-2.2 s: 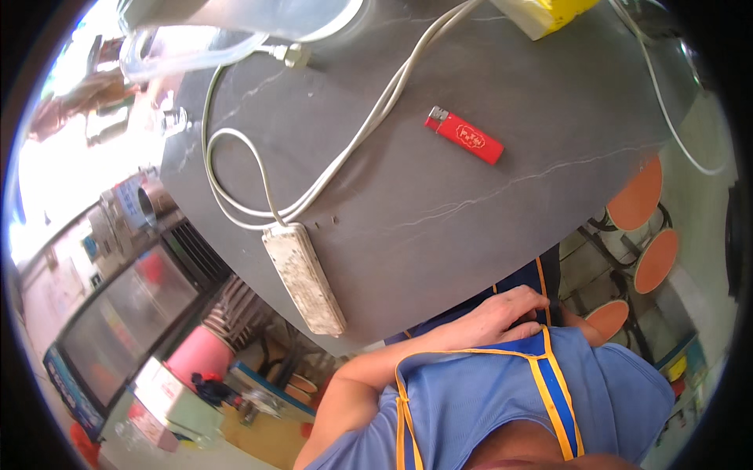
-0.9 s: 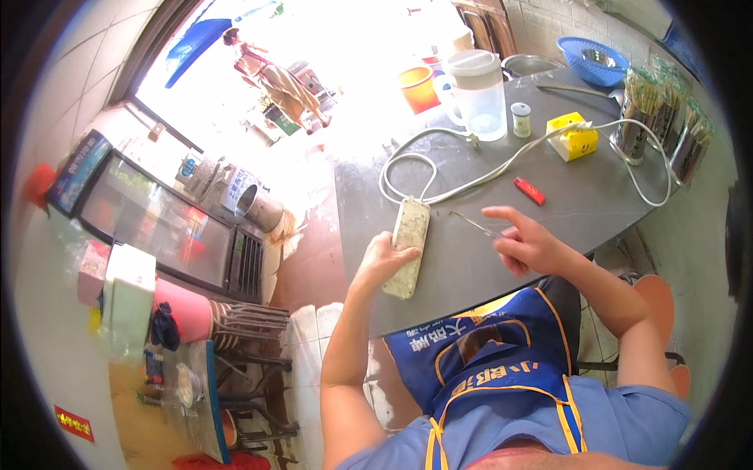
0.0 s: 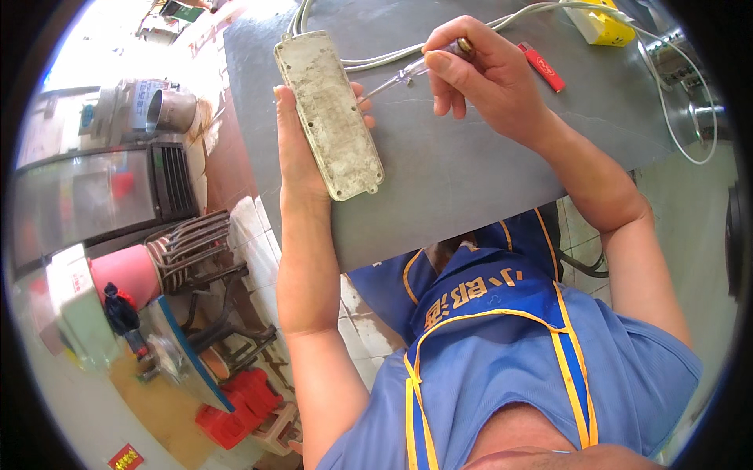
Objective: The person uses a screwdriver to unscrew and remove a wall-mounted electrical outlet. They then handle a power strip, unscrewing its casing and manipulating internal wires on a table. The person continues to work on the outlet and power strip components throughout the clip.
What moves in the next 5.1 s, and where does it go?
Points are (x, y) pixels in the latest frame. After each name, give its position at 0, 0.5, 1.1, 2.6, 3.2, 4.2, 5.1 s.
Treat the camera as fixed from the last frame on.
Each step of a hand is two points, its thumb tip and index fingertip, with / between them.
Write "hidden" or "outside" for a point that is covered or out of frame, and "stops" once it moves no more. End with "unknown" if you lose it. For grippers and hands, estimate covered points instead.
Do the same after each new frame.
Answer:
dirty white power strip: (329, 115) (328, 112) (314, 121) (310, 124) (305, 124) (319, 121) (316, 121)
clear-handled screwdriver: (414, 70) (410, 81) (396, 91) (395, 98) (395, 96) (402, 86) (401, 85)
left hand: (275, 89)/(338, 73) (275, 90)/(336, 74) (271, 91)/(322, 90) (265, 96)/(316, 84) (265, 97)/(311, 87) (278, 95)/(321, 84) (279, 96)/(319, 85)
right hand: (436, 58)/(428, 57) (419, 78)/(423, 72) (418, 89)/(419, 78) (413, 102)/(411, 86) (408, 96)/(410, 92) (416, 74)/(427, 78) (415, 77)/(423, 78)

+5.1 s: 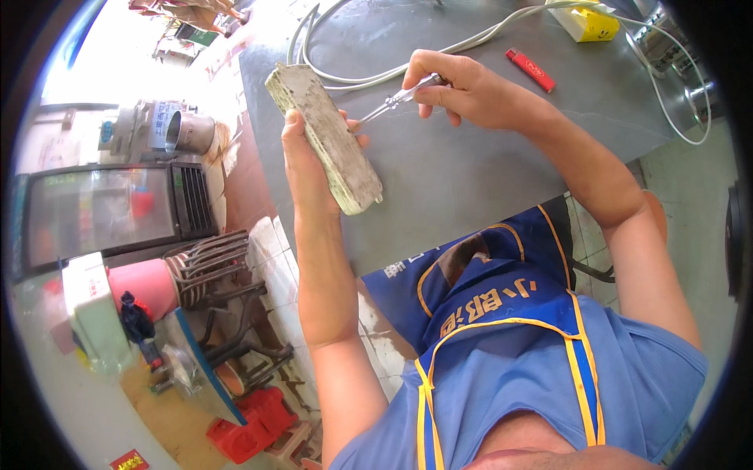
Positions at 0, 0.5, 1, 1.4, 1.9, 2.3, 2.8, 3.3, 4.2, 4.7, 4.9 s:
dirty white power strip: (326, 137) (326, 137) (326, 136) (324, 138) (324, 137) (329, 138) (353, 112) (316, 121) (326, 116) (318, 114) (315, 120)
clear-handled screwdriver: (399, 99) (398, 100) (396, 92) (395, 92) (397, 91) (396, 90) (396, 58) (380, 56) (385, 74) (390, 85) (383, 96)
left hand: (291, 114)/(327, 104) (291, 113)/(326, 103) (286, 114)/(324, 101) (285, 116)/(322, 102) (288, 117)/(326, 103) (301, 116)/(326, 104) (364, 85)/(325, 77) (288, 95)/(326, 83) (298, 93)/(335, 78) (302, 91)/(312, 87) (298, 95)/(312, 91)
right hand: (411, 91)/(419, 91) (406, 92)/(414, 89) (406, 84)/(411, 86) (404, 80)/(401, 80) (404, 83)/(393, 76) (404, 91)/(382, 72) (393, 53)/(384, 27) (387, 38)/(382, 37) (395, 61)/(398, 54) (404, 79)/(415, 85) (400, 89)/(401, 83)

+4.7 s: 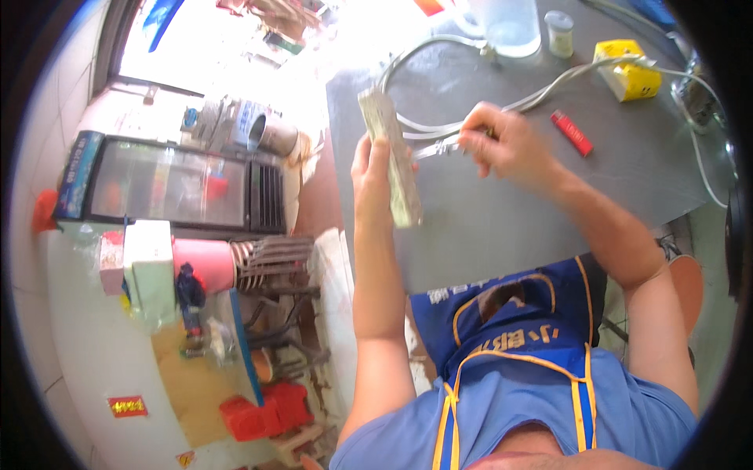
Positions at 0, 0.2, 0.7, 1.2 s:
right hand: (458, 141)/(467, 145) (454, 149)/(455, 144) (460, 144)/(466, 149) (458, 161)/(462, 153)

